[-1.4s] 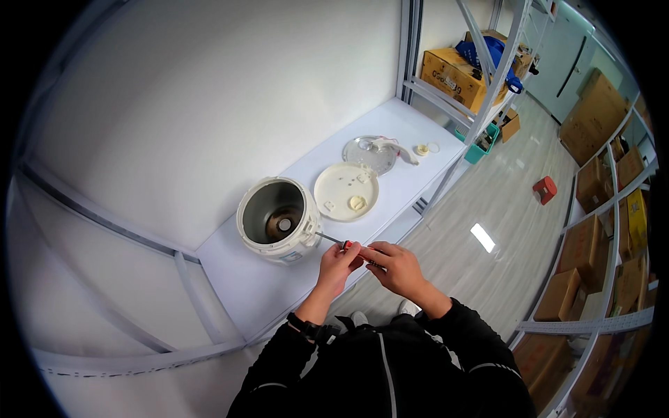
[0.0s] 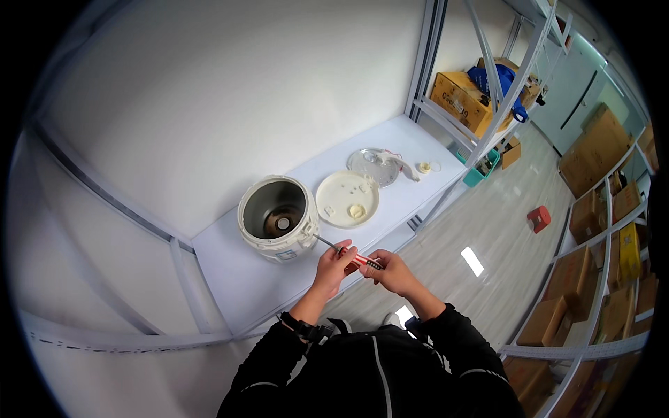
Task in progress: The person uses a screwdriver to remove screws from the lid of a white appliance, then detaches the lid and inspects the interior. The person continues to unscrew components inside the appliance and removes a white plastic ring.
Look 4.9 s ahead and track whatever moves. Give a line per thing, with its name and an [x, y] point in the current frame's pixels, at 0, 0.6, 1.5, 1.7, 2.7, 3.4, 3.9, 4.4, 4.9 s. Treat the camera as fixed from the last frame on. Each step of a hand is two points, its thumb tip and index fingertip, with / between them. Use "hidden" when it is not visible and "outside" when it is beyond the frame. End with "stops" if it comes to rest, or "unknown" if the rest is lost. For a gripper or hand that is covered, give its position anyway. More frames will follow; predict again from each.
red and white screwdriver: [355, 257] [349, 258] [355, 256] [356, 252] [355, 256] [353, 258] [355, 257] [355, 259] [383, 253]
left hand: [353, 251]/[349, 242] [353, 254]/[340, 237] [355, 252]/[349, 246] [353, 251]/[348, 242] [346, 252]/[344, 240] [336, 243]/[333, 235] [317, 236]/[322, 235] [321, 238]/[325, 238] [331, 236]/[336, 239]
right hand: [360, 267]/[366, 265] [364, 257]/[360, 269] [368, 265]/[370, 258] [367, 261]/[370, 249] [373, 252]/[362, 260] [362, 264]/[355, 259] [363, 275]/[362, 251] [364, 273]/[360, 256] [395, 267]/[390, 246]

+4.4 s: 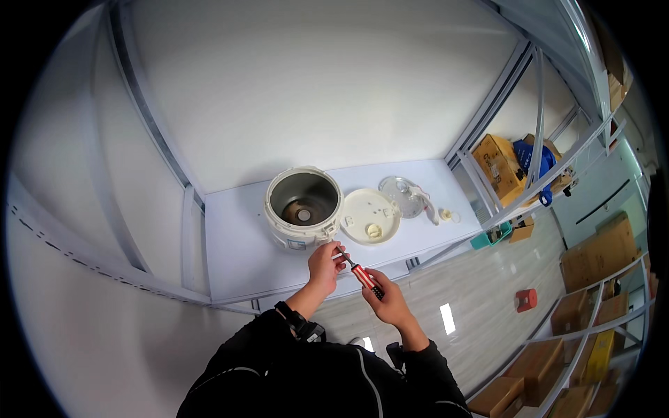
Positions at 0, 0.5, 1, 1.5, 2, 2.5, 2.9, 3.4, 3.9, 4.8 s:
red and white screwdriver: [361, 274] [387, 277] [426, 272] [466, 237] [468, 228] [471, 226] [440, 224] [399, 213] [386, 202] [362, 207]
left hand: [335, 243]/[338, 244] [345, 244]/[348, 248] [389, 257]/[384, 259] [403, 231]/[399, 232] [389, 216]/[385, 219] [391, 216]/[386, 215] [409, 224]/[408, 221] [344, 222]/[340, 213] [330, 235]/[319, 227] [320, 254]/[312, 241]
right hand: [365, 289]/[365, 272] [394, 294]/[396, 273] [427, 287]/[430, 271] [469, 249]/[468, 235] [473, 240]/[471, 228] [475, 237]/[473, 225] [447, 235]/[443, 220] [406, 226]/[401, 213] [391, 218]/[389, 203] [360, 224]/[360, 213]

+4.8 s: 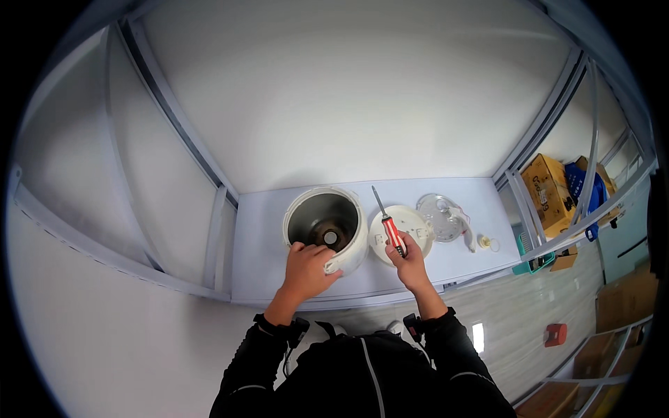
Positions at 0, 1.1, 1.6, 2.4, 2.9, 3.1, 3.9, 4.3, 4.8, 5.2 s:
red and white screwdriver: [391, 228] [391, 230] [395, 233] [392, 232] [396, 233] [398, 234] [394, 232] [377, 231] [376, 231] [398, 226]
white rice cooker body: [326, 230] [319, 231] [319, 231] [319, 231] [319, 231] [319, 231] [319, 231] [319, 231] [317, 239] [313, 235]
white plastic rim ring: [323, 224] [280, 259] [275, 273] [277, 293] [287, 247] [302, 227] [316, 231] [319, 237] [321, 237] [311, 229]
left hand: [338, 273]/[332, 259] [307, 271]/[304, 269] [310, 279]/[303, 278] [310, 288]/[306, 288] [309, 274]/[305, 271] [308, 272]/[306, 269] [318, 275]/[319, 262] [331, 282]/[318, 254] [336, 287]/[328, 270] [331, 271]/[313, 265]
right hand: [386, 246]/[388, 234] [373, 246]/[383, 240] [378, 249]/[386, 240] [375, 249]/[382, 240] [380, 250]/[386, 240] [381, 251]/[388, 242] [389, 257]/[393, 236] [387, 249]/[397, 225] [388, 247]/[400, 231] [412, 244]/[422, 230]

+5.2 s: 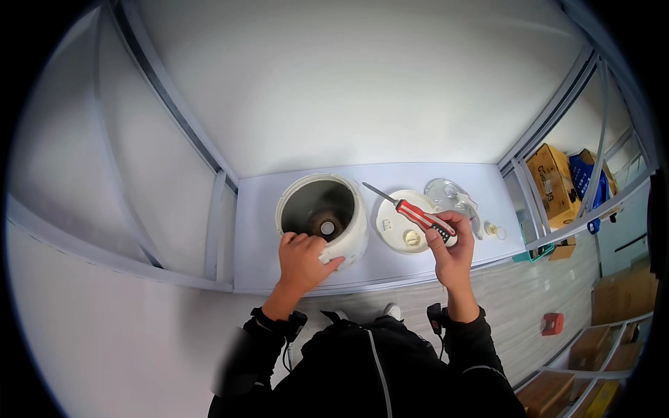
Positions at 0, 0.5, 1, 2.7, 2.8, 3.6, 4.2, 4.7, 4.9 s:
red and white screwdriver: [413, 212] [440, 204] [433, 229] [381, 228] [383, 228] [411, 224] [386, 228] stops
white rice cooker body: [323, 222] [328, 202] [330, 216] [333, 218] [333, 218] [332, 232] [334, 237] stops
white plastic rim ring: [318, 214] [277, 199] [286, 216] [296, 217] [296, 218] [289, 221] [291, 229] [293, 235] [294, 237]
left hand: [339, 259]/[321, 253] [293, 212]/[293, 208] [304, 222]/[300, 220] [322, 236]/[313, 237] [321, 236]/[313, 238] [316, 227]/[303, 223] [320, 236]/[306, 227] [322, 248]/[309, 238] [323, 248]/[311, 238]
right hand: [428, 231]/[438, 217] [452, 223]/[460, 213] [450, 228]/[461, 214] [373, 236]/[378, 221] [376, 236]/[380, 221] [389, 229]/[399, 220] [371, 232]/[380, 223] [363, 234]/[373, 216] [364, 235]/[374, 216]

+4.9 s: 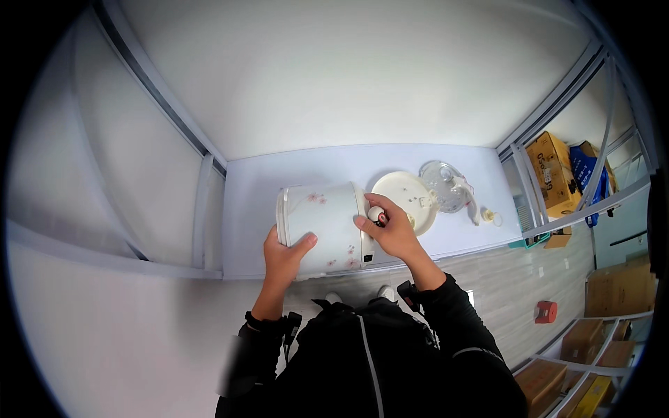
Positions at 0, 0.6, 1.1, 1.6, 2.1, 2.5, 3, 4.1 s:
red and white screwdriver: [377, 216] [378, 214] [383, 216] [378, 221] [393, 223] [397, 221] [397, 224] [365, 225]
white rice cooker body: [324, 229] [323, 226] [322, 212] [308, 208] [313, 214] [326, 208] [318, 202] [321, 191]
white plastic rim ring: [282, 223] [283, 220] [279, 209] [284, 204] [307, 209] [324, 204] [316, 198] [319, 184]
small white plastic hinge cover: hidden hidden hidden hidden [272, 248] [282, 235] [285, 234] [308, 230]
left hand: [312, 234]/[300, 224] [310, 229]/[300, 220] [316, 238]/[296, 222] [331, 254]/[309, 248] [338, 258]/[327, 248] [346, 256]/[341, 242] [351, 237]/[342, 224] [324, 237]/[281, 222]
right hand: [355, 221]/[366, 200] [356, 217]/[365, 198] [361, 218]/[370, 196] [357, 221]/[368, 206] [374, 226]/[380, 219] [379, 222]/[383, 216] [380, 224]/[383, 219] [350, 232]/[347, 204]

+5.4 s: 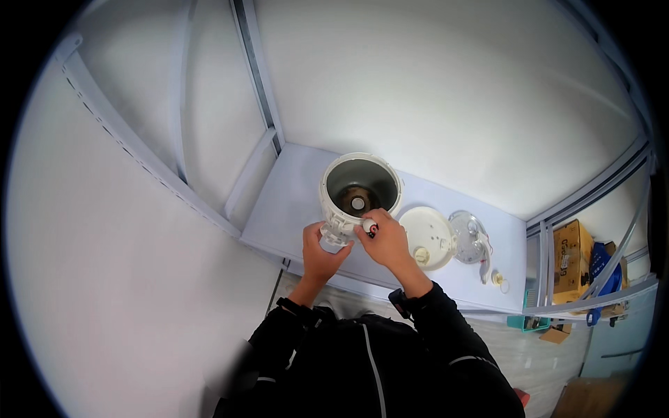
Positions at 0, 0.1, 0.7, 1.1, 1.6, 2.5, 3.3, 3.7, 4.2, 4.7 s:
red and white screwdriver: [370, 228] [370, 228] [370, 227] [370, 229] [369, 229] [367, 230] [375, 255] [386, 256] [378, 256] [391, 243]
small white plastic hinge cover: [334, 236] [334, 238] [333, 239] [338, 241] [332, 237] [319, 238] [336, 251] [346, 249] [343, 254] [320, 249]
left hand: [349, 243]/[325, 223] [349, 245]/[325, 224] [345, 244]/[322, 225] [346, 248]/[328, 224] [345, 242]/[324, 221] [333, 242]/[313, 222] [318, 248]/[354, 222] [322, 223]/[361, 236] [326, 227]/[356, 237] [328, 263]/[320, 236]

